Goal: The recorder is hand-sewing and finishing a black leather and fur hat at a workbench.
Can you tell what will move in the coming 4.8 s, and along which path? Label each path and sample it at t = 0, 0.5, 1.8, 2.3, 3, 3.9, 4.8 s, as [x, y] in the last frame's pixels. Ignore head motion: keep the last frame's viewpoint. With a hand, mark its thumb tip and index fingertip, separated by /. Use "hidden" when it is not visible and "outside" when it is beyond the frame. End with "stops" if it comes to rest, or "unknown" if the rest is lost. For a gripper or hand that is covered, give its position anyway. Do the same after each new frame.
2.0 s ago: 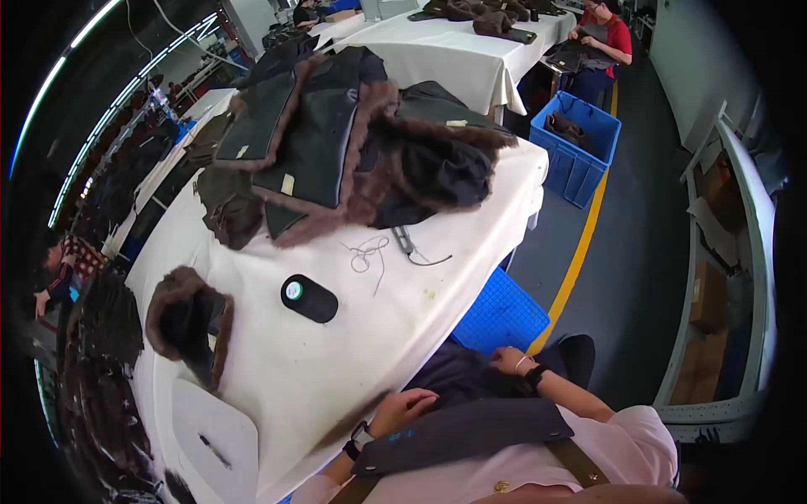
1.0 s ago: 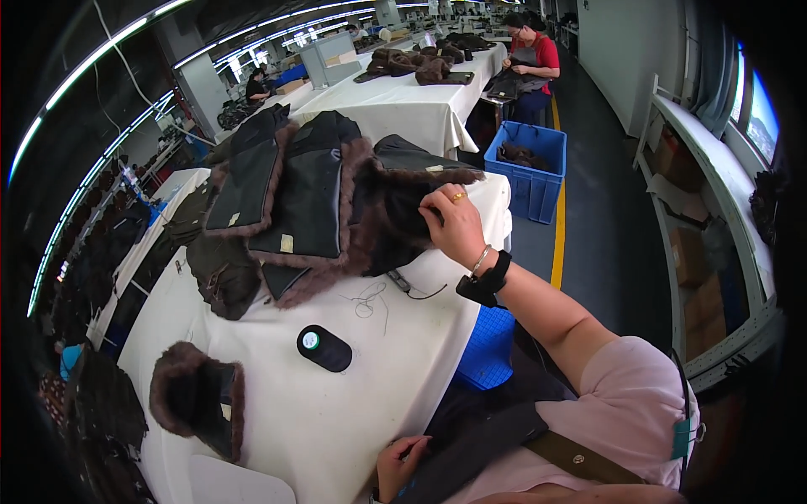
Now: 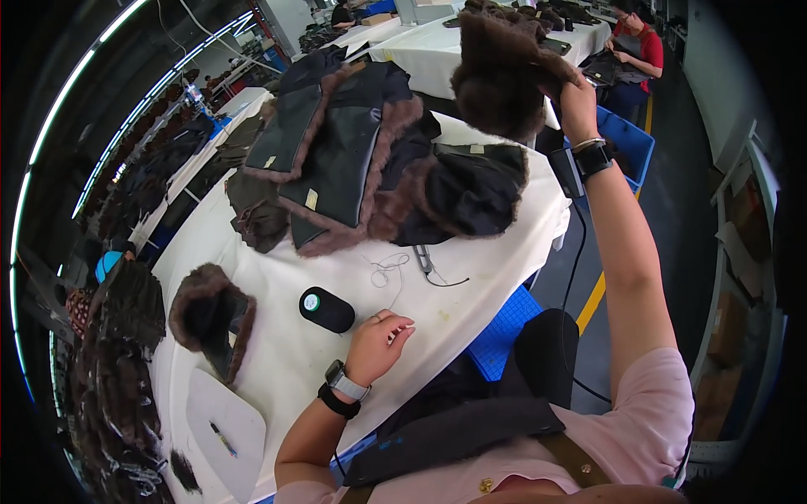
black leather hat with brown fur trim: [504, 76] [589, 264] [434, 373] [449, 369] stops
sewing needle with black thread: [387, 270] [387, 270] [384, 269] [363, 305] [409, 304] [386, 300] [385, 305]
left hand: [409, 330]/[410, 325] [410, 318]/[452, 292] [388, 408]/[389, 404] [372, 326]/[365, 299] [325, 342]/[336, 343] [369, 317]/[383, 314] [353, 313]/[361, 311]
right hand: [558, 80]/[545, 57] [680, 282]/[678, 250] [379, 262]/[382, 259] [364, 294]/[367, 293] [491, 248]/[490, 247] [383, 333]/[379, 324] [414, 326]/[408, 313]

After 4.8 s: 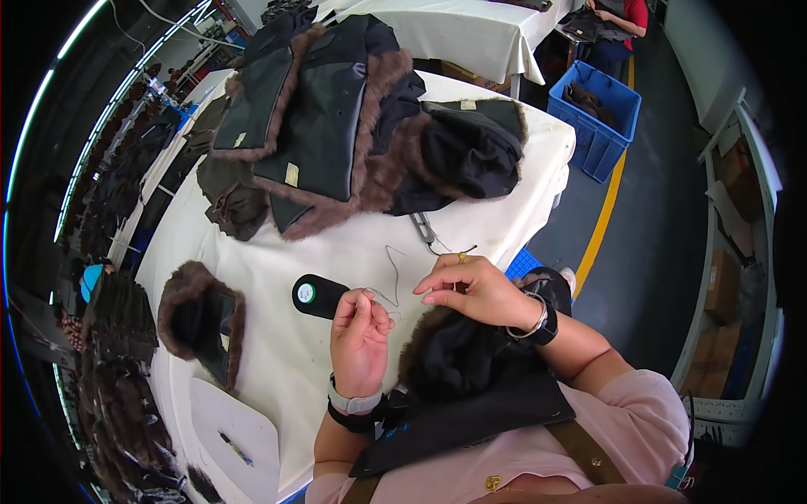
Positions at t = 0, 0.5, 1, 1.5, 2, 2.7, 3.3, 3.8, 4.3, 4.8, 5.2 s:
black leather hat with brown fur trim: [469, 350] [469, 350] [469, 350] [469, 350] [469, 350] [469, 350] [469, 350] [469, 350] [469, 350] [469, 350] [494, 343]
sewing needle with black thread: [393, 287] [390, 286] [393, 286] [395, 277] [395, 280] [397, 286] [398, 283] [398, 292] [394, 297] [389, 314] [450, 258]
left hand: [357, 299]/[366, 296] [355, 298]/[364, 293] [353, 293]/[362, 290] [393, 301]/[404, 299] [385, 303]/[397, 301] unknown
right hand: [427, 306]/[419, 292] [415, 326]/[408, 322] [426, 325]/[426, 330] [421, 287]/[411, 287] [436, 299]/[426, 297] [428, 308]/[436, 307] [432, 323]/[440, 313] [451, 319]/[447, 306] [439, 271]/[437, 266] [393, 259]/[393, 257] [517, 219]/[506, 214]

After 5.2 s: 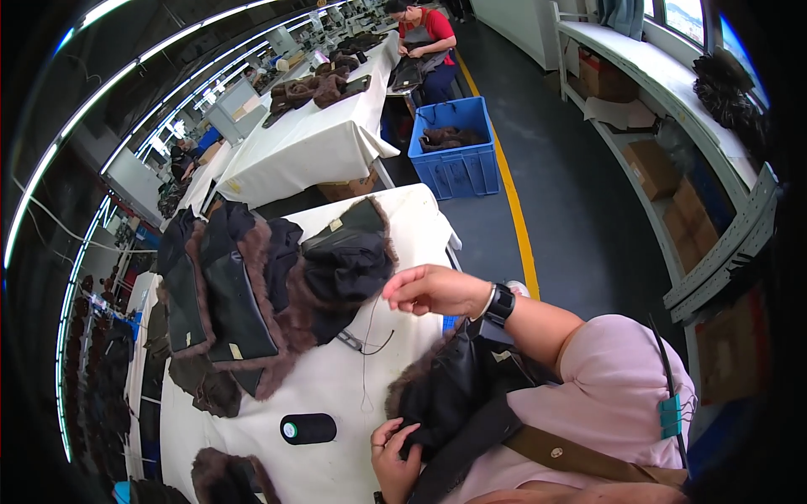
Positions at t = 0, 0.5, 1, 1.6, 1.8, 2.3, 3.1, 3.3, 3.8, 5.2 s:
black leather hat with brown fur trim: [456, 388] [461, 395] [471, 422] [468, 384] [467, 375] [453, 374] [452, 372] [456, 369] [453, 370] [462, 353]
sewing needle with black thread: [366, 353] hidden hidden hidden hidden hidden hidden hidden hidden [428, 412]
left hand: [435, 443]/[413, 420] [403, 429]/[405, 420] [442, 436]/[444, 429] [417, 409]/[417, 407] [440, 407]/[422, 408] [430, 412]/[421, 394] [429, 415]/[417, 406] [426, 403]/[417, 398] [423, 423]/[414, 427] [431, 401]/[425, 390]
right hand: [396, 296]/[385, 298] [653, 184]/[647, 169] [508, 428]/[509, 425] [449, 378]/[450, 376] [436, 373]/[434, 370] [433, 379]/[431, 375] [442, 354]/[444, 348] [436, 367]/[439, 363] [440, 384]/[438, 379] [437, 409]/[432, 404]

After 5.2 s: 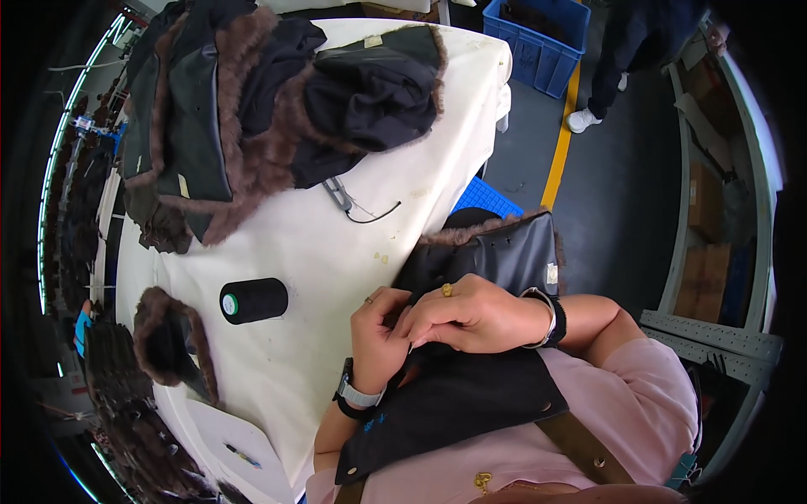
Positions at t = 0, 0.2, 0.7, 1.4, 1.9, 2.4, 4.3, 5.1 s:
black leather hat with brown fur trim: [477, 277] [470, 279] [476, 284] [488, 271] [487, 274] [487, 271] [497, 265] [494, 266]
sewing needle with black thread: [410, 346] [408, 332] [461, 291] [456, 309] [458, 303] [471, 293] stops
left hand: [411, 310]/[409, 295] [395, 311]/[394, 298] [433, 314]/[436, 302] [442, 291]/[437, 278] [443, 296]/[438, 288] [441, 293]/[439, 283] [460, 294]/[462, 288] [462, 297]/[466, 293]
right hand: [422, 345]/[420, 338] [424, 330]/[421, 324] [471, 290]/[474, 290] [468, 314]/[463, 307] [468, 306]/[468, 299] [478, 291]/[486, 288] [483, 303]/[478, 293] [482, 302]/[479, 291]

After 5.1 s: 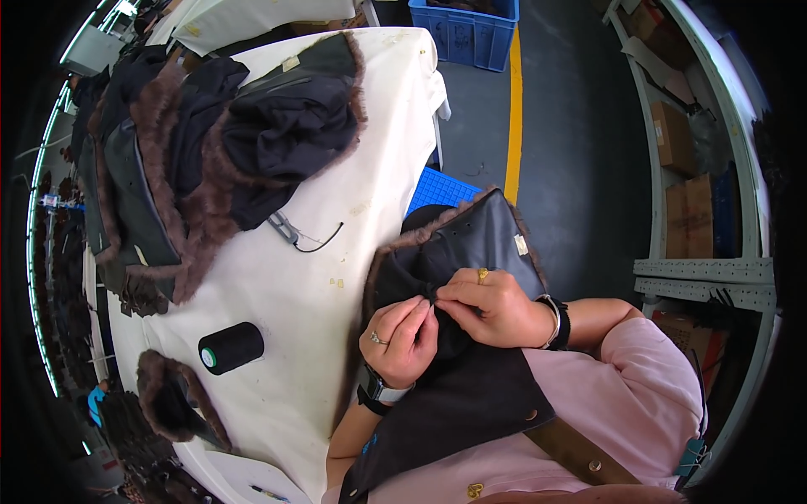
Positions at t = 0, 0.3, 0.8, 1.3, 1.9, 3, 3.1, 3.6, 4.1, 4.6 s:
black leather hat with brown fur trim: [449, 267] [446, 266] [450, 276] [450, 284] [441, 304] [380, 372] [389, 340] [401, 330] [406, 333] [383, 344]
sewing needle with black thread: [432, 304] [433, 304] [441, 289] [547, 184] hidden hidden hidden hidden hidden hidden
left hand: [424, 305]/[425, 301] [425, 306]/[427, 300] [431, 306]/[432, 300] [393, 306]/[392, 303] [373, 316]/[369, 315] [305, 333]/[316, 334] [326, 320]/[322, 314] [364, 350]/[354, 333] [371, 364]/[368, 354] [299, 392]/[314, 395]
right hand: [446, 306]/[438, 296] [443, 304]/[440, 292] [451, 273]/[447, 269] [710, 85]/[700, 78] [407, 303]/[397, 294] [369, 360]/[381, 350] [364, 297]/[373, 294] [384, 319]/[398, 304] [403, 312]/[393, 302] [444, 314]/[440, 311]

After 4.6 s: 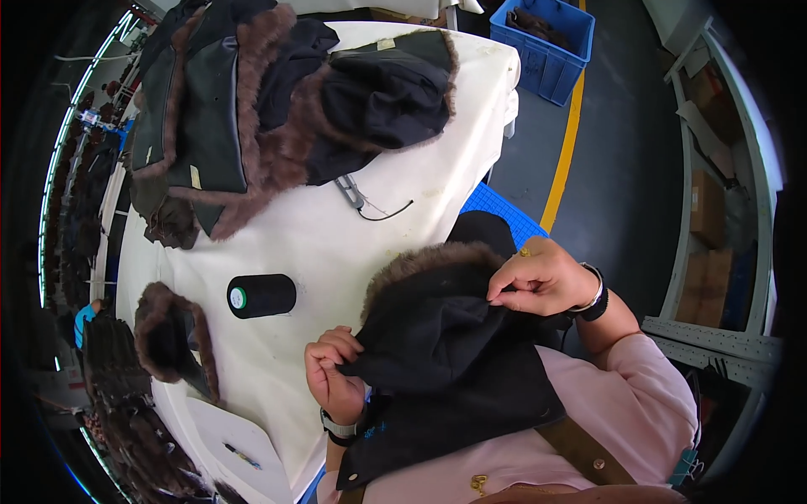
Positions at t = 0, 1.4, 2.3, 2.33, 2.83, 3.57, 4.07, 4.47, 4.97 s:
black leather hat with brown fur trim: [431, 320] [449, 298] [449, 294] [449, 294] [452, 298] [462, 297] [466, 292] [460, 296] [460, 297]
left hand: [330, 353]/[342, 360] [437, 367]/[442, 370] [466, 364]/[417, 346] [466, 364]/[416, 346] [425, 350]/[409, 339] [435, 331]/[445, 307] [412, 342]/[459, 323] [425, 346]/[451, 330] [446, 343]/[435, 330]
right hand: [495, 304]/[493, 299] [497, 328]/[461, 327] [482, 323]/[475, 314] [476, 321]/[472, 309] [475, 310]/[479, 299] [490, 307]/[495, 298] [504, 309]/[497, 299] [504, 318]/[484, 312] [479, 332]/[472, 321]

